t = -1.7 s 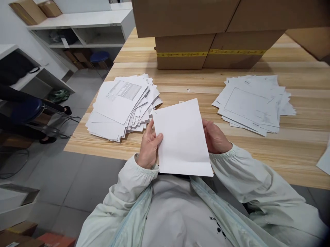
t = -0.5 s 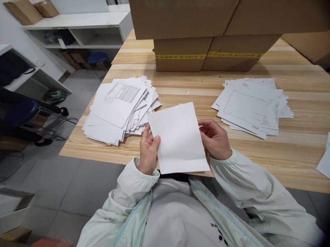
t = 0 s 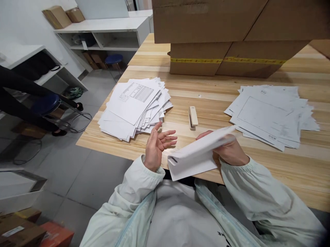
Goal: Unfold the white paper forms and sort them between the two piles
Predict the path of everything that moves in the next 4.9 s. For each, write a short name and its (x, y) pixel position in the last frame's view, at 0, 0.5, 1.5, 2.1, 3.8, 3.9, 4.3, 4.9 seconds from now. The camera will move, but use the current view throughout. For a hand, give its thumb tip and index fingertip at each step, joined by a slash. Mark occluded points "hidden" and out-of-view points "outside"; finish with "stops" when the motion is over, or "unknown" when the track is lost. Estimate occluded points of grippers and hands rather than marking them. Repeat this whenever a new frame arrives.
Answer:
white form with rectangular border: (199, 151) (215, 181) (197, 119) (189, 132) hidden (278, 114) (257, 103) (201, 158)
white form with round stamp and dark stripe: hidden hidden hidden hidden (194, 162) (191, 158) (189, 157) (169, 161)
left hand: (156, 127)/(161, 122) (173, 133)/(163, 105) (166, 127)/(157, 131) (176, 92)/(189, 105) (174, 140)/(178, 130) (177, 142)/(179, 131) (179, 145)/(181, 137) (168, 129)/(177, 126)
right hand: (204, 145)/(200, 141) (196, 144)/(190, 155) (218, 139)/(193, 142) (221, 128)/(220, 129) unknown

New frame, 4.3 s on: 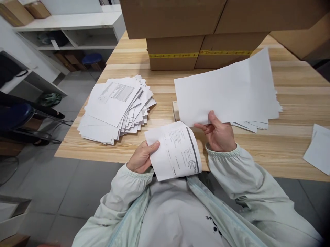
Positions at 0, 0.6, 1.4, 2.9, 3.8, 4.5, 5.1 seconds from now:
white form with rectangular border: (227, 93) (185, 151) (178, 149) (198, 159) (200, 148) (197, 157) (190, 146)
white form with round stamp and dark stripe: (174, 151) (156, 159) hidden hidden hidden hidden hidden
left hand: (163, 141)/(165, 133) (151, 127)/(161, 123) (152, 127)/(162, 121) (187, 153)/(169, 128) (189, 159)/(188, 145) (192, 157)/(190, 144) (173, 163)/(181, 151)
right hand: (212, 109)/(210, 110) (190, 142)/(182, 130) (183, 143)/(176, 134) (203, 132)/(203, 130) (202, 122)/(204, 111) (155, 101)/(155, 101) (217, 139)/(207, 140)

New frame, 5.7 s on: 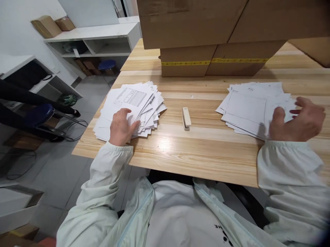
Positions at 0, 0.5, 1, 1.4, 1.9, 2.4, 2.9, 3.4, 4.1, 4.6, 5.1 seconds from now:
white form with gray table: (126, 103) (126, 103) (126, 103) (125, 103) (170, 148) (173, 159) (177, 163) (172, 158) (163, 154) (163, 162) (164, 163)
plain white sheet: hidden hidden hidden hidden hidden hidden hidden hidden (215, 131) (219, 140) (232, 133)
left hand: (136, 121)/(131, 112) (134, 125)/(132, 116) (134, 124)/(132, 117) (134, 124)/(132, 118) (124, 131)/(143, 122) (156, 140)/(169, 135) (171, 146)/(170, 132) (165, 143)/(178, 137) (153, 144)/(156, 141) (152, 145)/(155, 142) (152, 147)/(154, 143)
right hand: (269, 111)/(287, 98) (169, 136)/(162, 131) unknown

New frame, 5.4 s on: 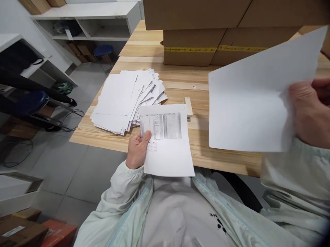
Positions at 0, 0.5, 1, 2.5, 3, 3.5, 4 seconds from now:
white form with gray table: (167, 140) (171, 124) (197, 156) (219, 139) (207, 155) (200, 154) (197, 152)
left hand: (152, 130)/(154, 128) (156, 133)/(167, 134) (190, 144)/(184, 153) (168, 123)/(163, 127) (186, 132)/(180, 123) (186, 129)/(178, 120) (174, 128)/(165, 133)

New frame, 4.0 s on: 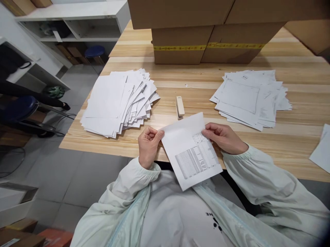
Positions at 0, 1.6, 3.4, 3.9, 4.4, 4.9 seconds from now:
white form with gray table: (191, 150) (202, 147) (244, 103) stops
white form with text and small stamp: (105, 102) (105, 102) (105, 102) (104, 96) (180, 127) (179, 134)
left hand: (164, 129)/(157, 134) (184, 138)/(186, 134) (121, 110)/(110, 95) (110, 104)/(109, 92) (164, 133)/(163, 126) (167, 134)/(158, 121)
right hand: (200, 131)/(203, 136) (214, 109)/(216, 116) (248, 100)/(263, 90) (208, 112)/(207, 105) (198, 124)/(186, 117) (189, 125)/(191, 110)

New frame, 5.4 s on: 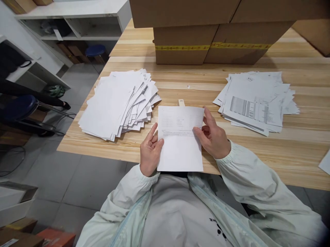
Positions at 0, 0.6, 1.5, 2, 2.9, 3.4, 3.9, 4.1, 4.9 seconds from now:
white form with text and small stamp: (180, 139) (181, 138) (181, 141) (180, 144) (181, 145) (185, 131) (178, 119) (186, 123) (164, 129)
plain white sheet: hidden hidden hidden hidden hidden hidden (192, 116) (201, 114) (252, 100)
left hand: (167, 138)/(156, 123) (166, 138)/(154, 122) (167, 139)/(153, 118) (168, 138)/(151, 116) (163, 136)/(154, 127) (174, 144)/(172, 154) (176, 149)/(185, 141) (183, 153)/(188, 141) (155, 138)/(130, 118)
right hand: (195, 129)/(203, 106) (200, 126)/(200, 111) (200, 127)/(206, 109) (198, 128)/(202, 112) (197, 129)/(202, 113) (204, 122)/(218, 102) (168, 154)/(179, 121) (182, 140)/(177, 125) (259, 112)/(255, 107)

